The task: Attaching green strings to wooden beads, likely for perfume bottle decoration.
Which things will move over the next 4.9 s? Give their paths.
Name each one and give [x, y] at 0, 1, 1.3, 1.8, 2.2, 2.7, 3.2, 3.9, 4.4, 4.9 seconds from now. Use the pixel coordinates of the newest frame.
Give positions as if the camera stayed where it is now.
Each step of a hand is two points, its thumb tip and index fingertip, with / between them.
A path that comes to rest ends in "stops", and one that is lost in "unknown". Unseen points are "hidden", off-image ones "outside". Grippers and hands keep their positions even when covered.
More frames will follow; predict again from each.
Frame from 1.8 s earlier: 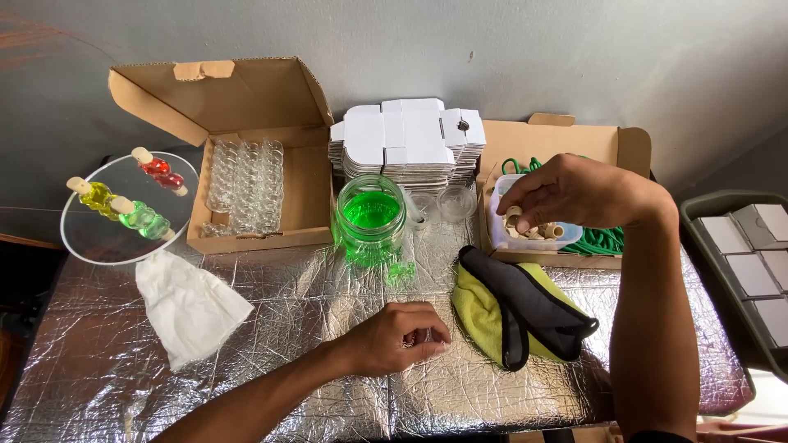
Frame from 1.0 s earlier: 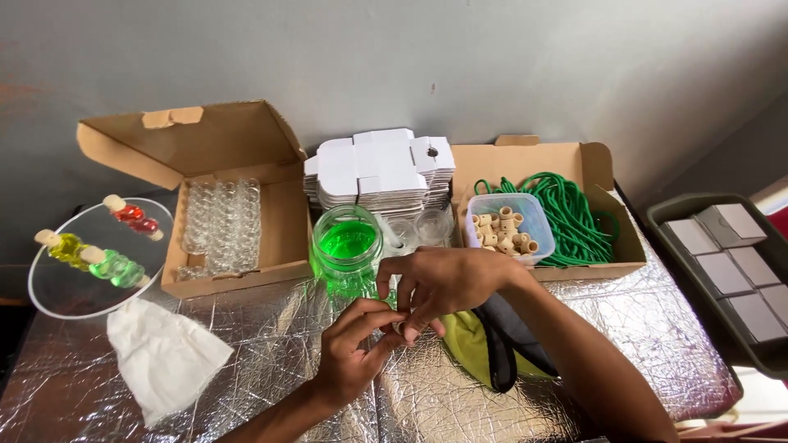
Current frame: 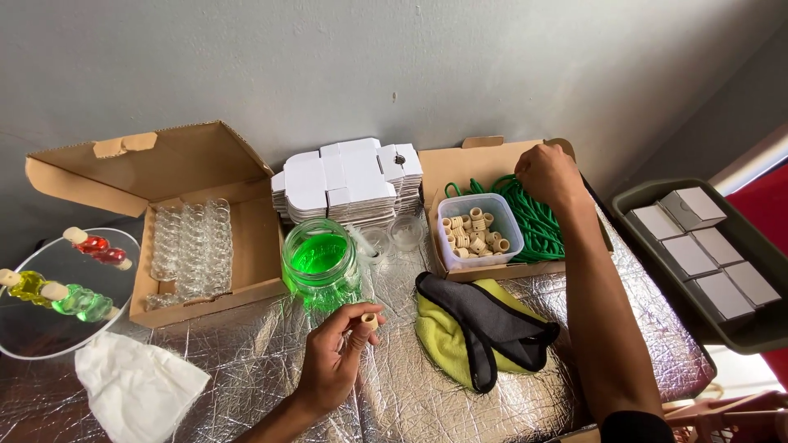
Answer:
ribbed wooden bead cap: [368, 320] [375, 326] [372, 326] [360, 320] [346, 311] [344, 316] [337, 319] [341, 319] [354, 317] [356, 324]
green string: hidden [524, 124] [571, 93] [427, 326] [427, 307] [435, 277] [450, 285] [460, 285] [410, 314] [406, 316]
left hand: [370, 327]/[380, 310] [382, 338]/[380, 318] [379, 338]/[379, 318] [366, 329]/[367, 312] [354, 319]/[354, 303] [353, 323]/[355, 307] [351, 331]/[362, 314] [347, 333]/[366, 298] [362, 327]/[359, 300] [370, 333]/[360, 314]
right hand: [532, 171]/[518, 180] [555, 103]/[557, 88] [603, 78]/[613, 69] [472, 256]/[466, 228] [433, 370]/[380, 405] [388, 343]/[390, 350] [375, 329]/[367, 319] [383, 320]/[378, 311] stops

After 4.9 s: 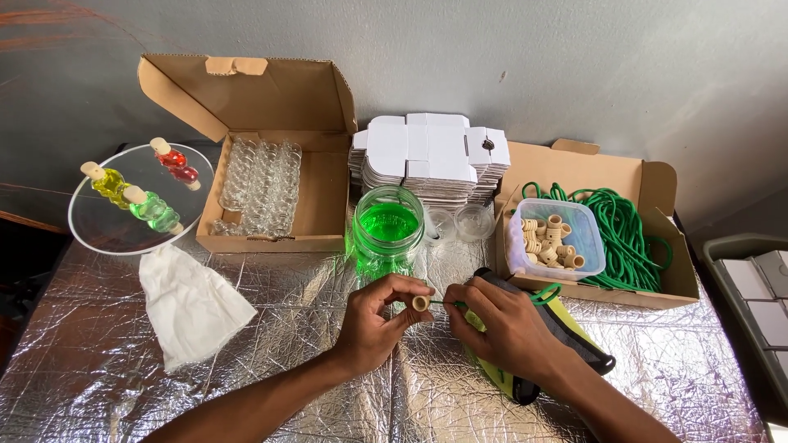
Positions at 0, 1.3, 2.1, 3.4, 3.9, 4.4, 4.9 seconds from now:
ribbed wooden bead cap: [420, 303] [425, 305] [422, 307] [430, 321] [463, 309] [441, 321] [427, 318]
green string: [468, 308] [534, 291] [520, 294] [514, 297] [391, 267] [385, 298] [347, 290]
left hand: [431, 316]/[428, 294] [431, 319]/[431, 293] [432, 318]/[428, 293] [414, 308]/[417, 305] [297, 220]/[275, 218] [302, 251]/[302, 235] [431, 339]/[431, 308]
right hand: [448, 308]/[448, 300] [450, 312]/[440, 300] [441, 325]/[432, 306] [428, 341]/[436, 325] [464, 329]/[462, 321] [455, 328]/[445, 326] [441, 333]/[447, 327]

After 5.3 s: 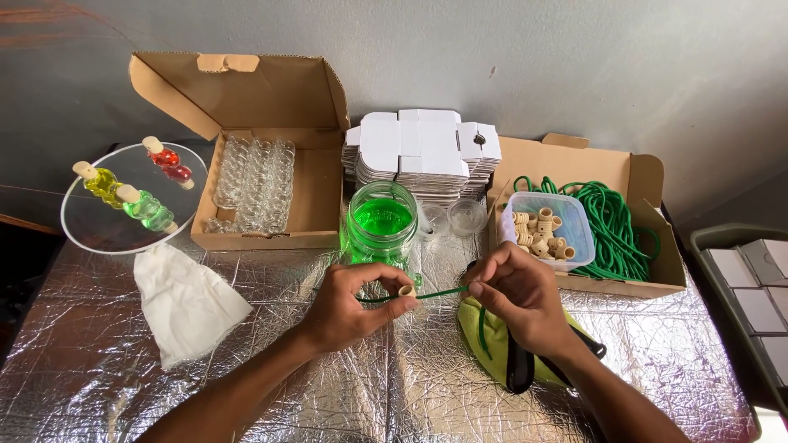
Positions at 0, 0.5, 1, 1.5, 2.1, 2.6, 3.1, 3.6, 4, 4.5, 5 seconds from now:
ribbed wooden bead cap: [406, 293] [409, 301] [412, 320] hidden hidden [381, 279] [375, 269] [364, 261] [362, 262] [361, 260] [332, 257]
green string: [438, 293] [443, 310] [437, 347] [435, 309] [429, 277] [432, 275] [430, 272] [425, 260] [427, 267] [432, 255] [412, 256]
left hand: [412, 306]/[410, 289] [411, 308]/[423, 280] [408, 320]/[432, 306] [401, 289]/[394, 313] [397, 286]/[403, 283] [400, 291]/[397, 265] [382, 276]/[393, 250] [363, 269]/[367, 239] [358, 267]/[373, 252] [354, 267]/[359, 250] [312, 256]/[329, 246]
right hand: [470, 286]/[481, 281] [434, 329]/[436, 294] [417, 355]/[431, 320] [455, 320]/[464, 323] [470, 294]/[460, 297] [483, 287]/[469, 279] [482, 293]/[464, 272] [477, 298]/[462, 285] [484, 268]/[468, 274] [514, 243]/[500, 238] [494, 262]/[490, 248]

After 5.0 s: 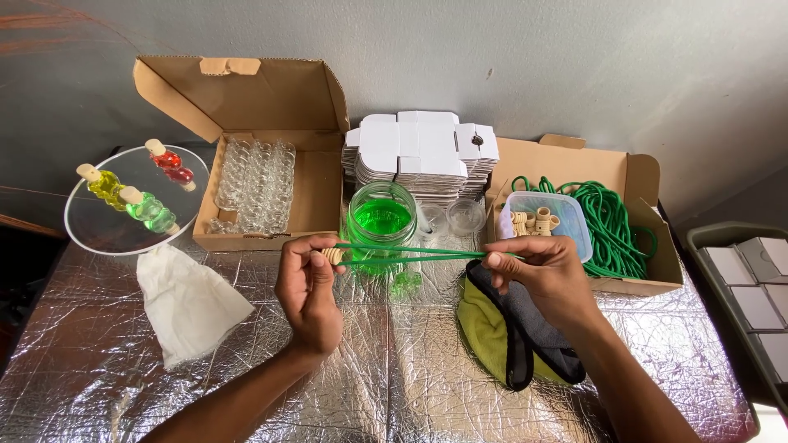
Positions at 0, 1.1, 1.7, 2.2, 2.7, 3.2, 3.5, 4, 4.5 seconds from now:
ribbed wooden bead cap: [332, 256] [349, 280] hidden hidden hidden hidden hidden hidden hidden
green string: [411, 255] [399, 302] [418, 308] [418, 296] stops
left hand: [313, 255]/[329, 245] [337, 270]/[349, 254] [412, 316]/[421, 298] [411, 307]/[412, 304] [409, 307]/[419, 301] [415, 308]/[420, 297] [418, 310]/[420, 299] [413, 306]/[417, 294] [411, 303]/[416, 297]
right hand: [492, 260]/[489, 247] [446, 301]/[435, 299] [429, 322]/[428, 317] [434, 312]/[435, 310] [435, 310]/[431, 301] [429, 307]/[428, 297] [434, 302]/[435, 294] [430, 309]/[429, 280] [424, 317]/[423, 296]

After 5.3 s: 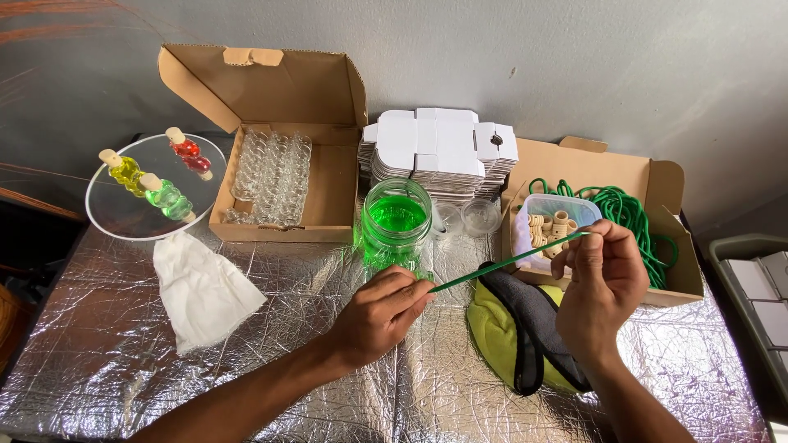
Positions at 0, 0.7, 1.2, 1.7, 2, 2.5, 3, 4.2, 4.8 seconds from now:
green string: [492, 267] [426, 311] [441, 304] [423, 305] [419, 306] [415, 308] [410, 311] [442, 306] [441, 306]
left hand: [432, 299]/[434, 282] [437, 318]/[437, 314] [431, 310]/[430, 311] [436, 313]/[438, 307] [436, 315]/[438, 307] [435, 314]/[439, 305] [432, 316]/[439, 306] [436, 315]/[443, 307] [434, 315]/[437, 298]
right hand: [593, 233]/[584, 237] [448, 315]/[444, 308] [451, 308]/[455, 302] [459, 309]/[451, 304] [456, 305]/[454, 293] [451, 312]/[442, 299] [451, 314]/[440, 307] [454, 315]/[453, 307] [454, 311]/[456, 303]

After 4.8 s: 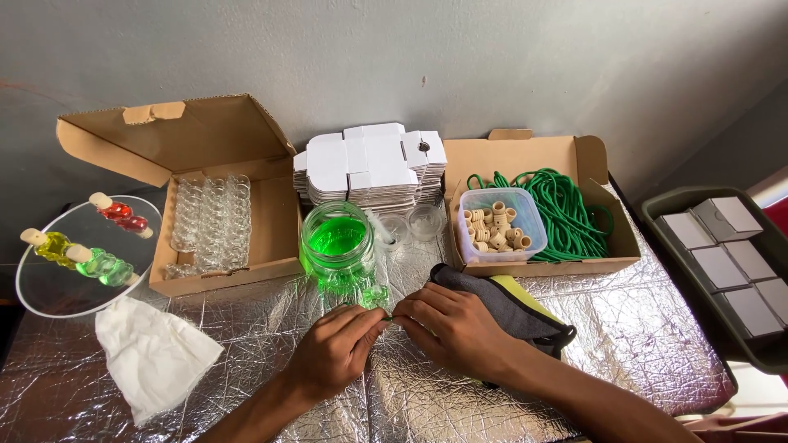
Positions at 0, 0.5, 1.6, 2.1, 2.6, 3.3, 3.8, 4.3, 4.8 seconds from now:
left hand: [385, 329]/[385, 311] [391, 328]/[394, 320] [391, 328]/[394, 323] stops
right hand: [396, 322]/[398, 314] [520, 218]/[496, 205] [483, 217]/[499, 244] [473, 223]/[491, 254] [464, 214]/[480, 235] [473, 218]/[492, 229] [472, 224]/[481, 227] [466, 222]/[470, 231] [465, 226]/[464, 231]

